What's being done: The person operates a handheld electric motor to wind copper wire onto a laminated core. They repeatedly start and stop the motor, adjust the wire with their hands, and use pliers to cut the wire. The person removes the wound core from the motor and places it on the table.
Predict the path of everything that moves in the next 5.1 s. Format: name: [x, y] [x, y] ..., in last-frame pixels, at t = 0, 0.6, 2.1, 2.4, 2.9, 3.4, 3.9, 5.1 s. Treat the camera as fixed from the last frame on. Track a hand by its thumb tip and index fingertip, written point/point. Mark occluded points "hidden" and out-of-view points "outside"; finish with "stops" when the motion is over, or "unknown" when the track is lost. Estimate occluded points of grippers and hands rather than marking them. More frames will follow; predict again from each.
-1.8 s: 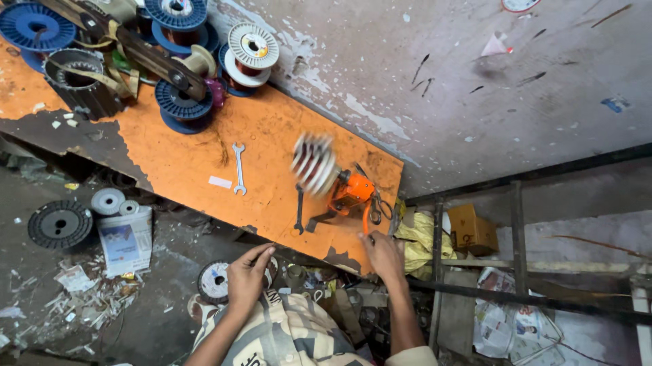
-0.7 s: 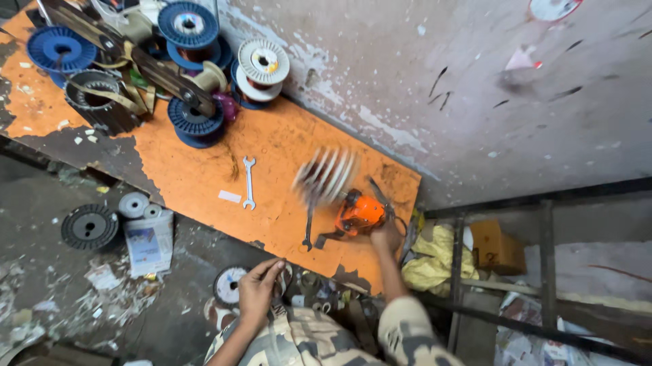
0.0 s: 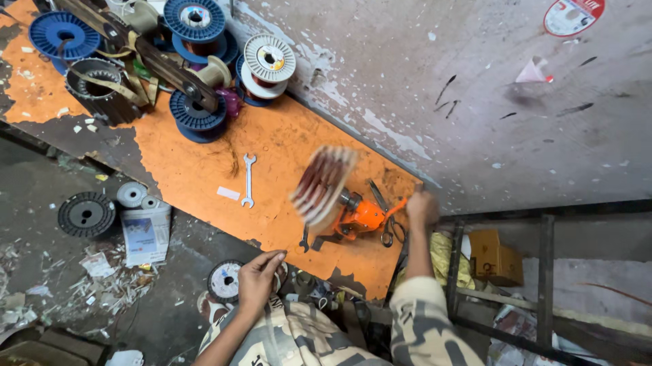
stepped white coil former with copper windings: [323, 187] [327, 178] [327, 180] [329, 180] [330, 180] [329, 182] [333, 174] [330, 180]
left hand: [281, 257]/[285, 255] [285, 252]/[289, 250] [288, 248]/[291, 247] [290, 246]/[294, 246] stops
right hand: [419, 174]/[419, 194] [425, 214]/[423, 242] [383, 240]/[378, 257] [438, 193]/[432, 217] [373, 235]/[367, 251] [431, 177]/[428, 194] [381, 240]/[382, 261] [395, 241]/[395, 257]

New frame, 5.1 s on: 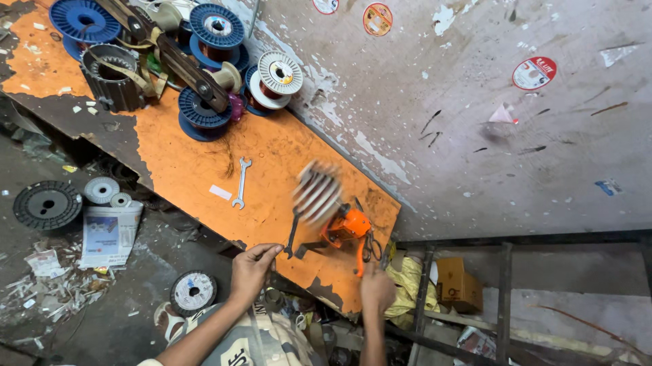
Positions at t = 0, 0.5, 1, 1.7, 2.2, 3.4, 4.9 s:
orange hand-crank coil winder: [352, 224] [348, 232] [349, 227] [349, 229] [351, 221] [351, 224] [332, 232]
left hand: [278, 249]/[282, 252] [274, 251]/[278, 253] [277, 248]/[280, 250] [278, 247]/[282, 248] [278, 248]/[283, 250] [281, 242]/[285, 242] [282, 236]/[285, 239]
right hand: [373, 257]/[371, 273] [403, 203]/[400, 217] [357, 258]/[359, 264] [406, 197]/[402, 214] [356, 237]/[361, 242] [386, 198]/[385, 213] [323, 187]/[323, 184]

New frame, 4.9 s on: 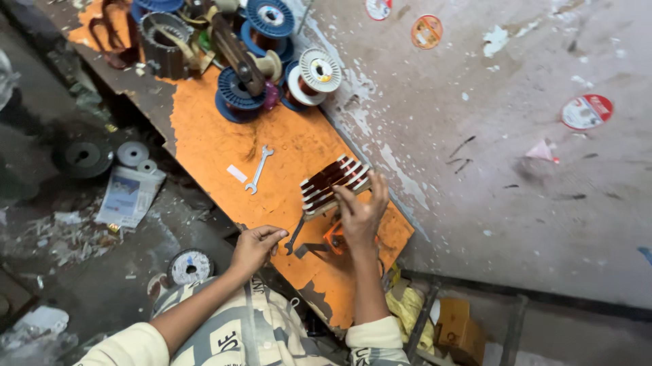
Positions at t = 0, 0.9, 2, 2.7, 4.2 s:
stepped white coil former with copper windings: [334, 186] [331, 197] [329, 204] [332, 198] [336, 193]
left hand: [286, 230]/[289, 234] [248, 229]/[248, 225] [242, 155]/[241, 155] [244, 118]/[241, 117] [309, 201]/[316, 190]
right hand: [339, 191]/[339, 187] [345, 193]/[347, 191] [345, 202]/[345, 201] [354, 193]/[356, 185] [363, 246]/[371, 242]

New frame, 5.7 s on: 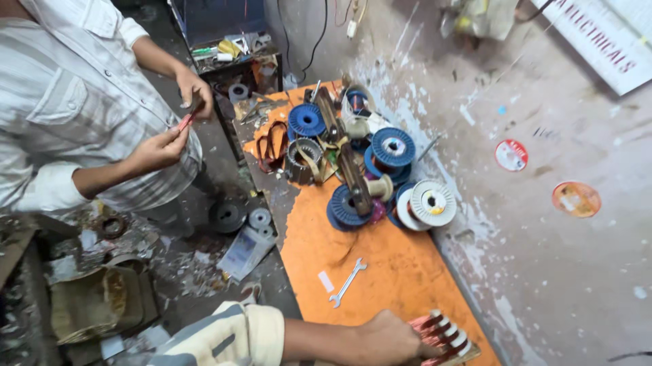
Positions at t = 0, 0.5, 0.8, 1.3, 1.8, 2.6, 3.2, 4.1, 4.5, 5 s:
stepped white coil former with copper windings: [436, 339] [438, 317] [438, 312] [430, 354] [428, 350] [426, 356] stops
left hand: [417, 353]/[434, 356] [422, 329]/[418, 331] [427, 326]/[425, 330] [423, 363]/[428, 360] outside/[413, 362] outside/[409, 360] outside/[404, 364] outside outside outside

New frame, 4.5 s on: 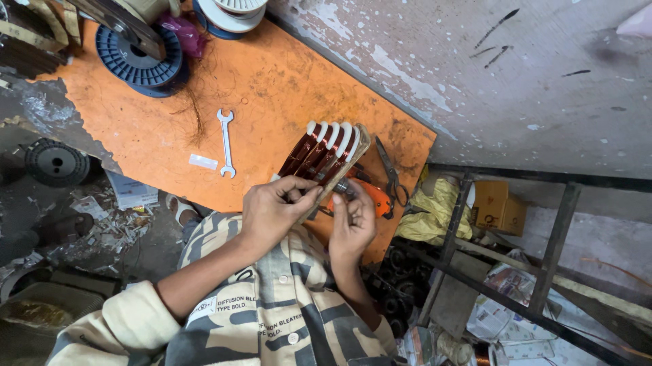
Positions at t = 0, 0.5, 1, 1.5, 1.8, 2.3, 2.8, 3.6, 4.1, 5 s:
left hand: [317, 192]/[312, 184] [308, 213]/[332, 193] [308, 186]/[324, 170] [302, 191]/[323, 180] [296, 205]/[318, 189] [319, 191]/[334, 177] [297, 202]/[316, 190] [305, 185]/[322, 170] [299, 193]/[316, 180] [309, 198]/[316, 187]
right hand: [336, 198]/[349, 184] [341, 195]/[343, 189] [322, 202]/[324, 197] [314, 206]/[320, 200] [323, 205]/[342, 191] [321, 205]/[324, 201] [334, 186]/[337, 171] [325, 193]/[329, 187] [326, 181]/[329, 169] [391, 190]/[403, 165]

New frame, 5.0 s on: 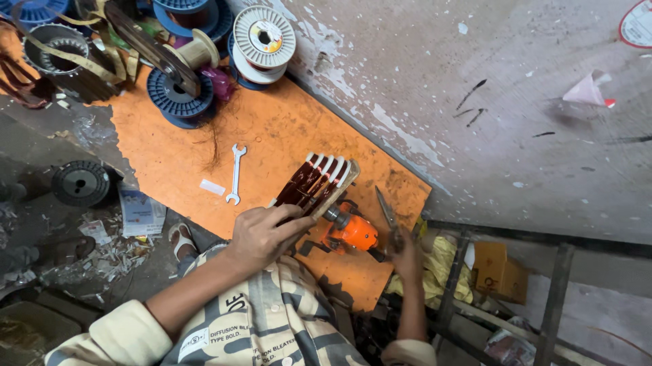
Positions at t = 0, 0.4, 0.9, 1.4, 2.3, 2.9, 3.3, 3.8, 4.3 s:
orange hand-crank coil winder: [354, 232] [354, 232] [354, 232] [354, 232] [354, 232] [354, 232] [332, 244] [328, 244] [327, 239]
large metal scissors: [391, 220] [380, 244] [383, 228] [362, 217] [396, 222] [386, 227] [374, 233] stops
left hand: [304, 231]/[311, 220] [306, 227]/[309, 217] [297, 198]/[298, 180] [311, 198]/[314, 191] [270, 211]/[273, 235] [268, 254]/[274, 252] [259, 199]/[262, 192] [303, 185]/[315, 179] [184, 119]/[189, 117]
right hand: [388, 242]/[401, 218] [396, 277]/[405, 241] [393, 264]/[407, 224] [390, 248]/[383, 208] [381, 232]/[395, 211] [338, 201]/[350, 171] [353, 227]/[359, 209] [355, 219]/[356, 206] [352, 221]/[353, 205]

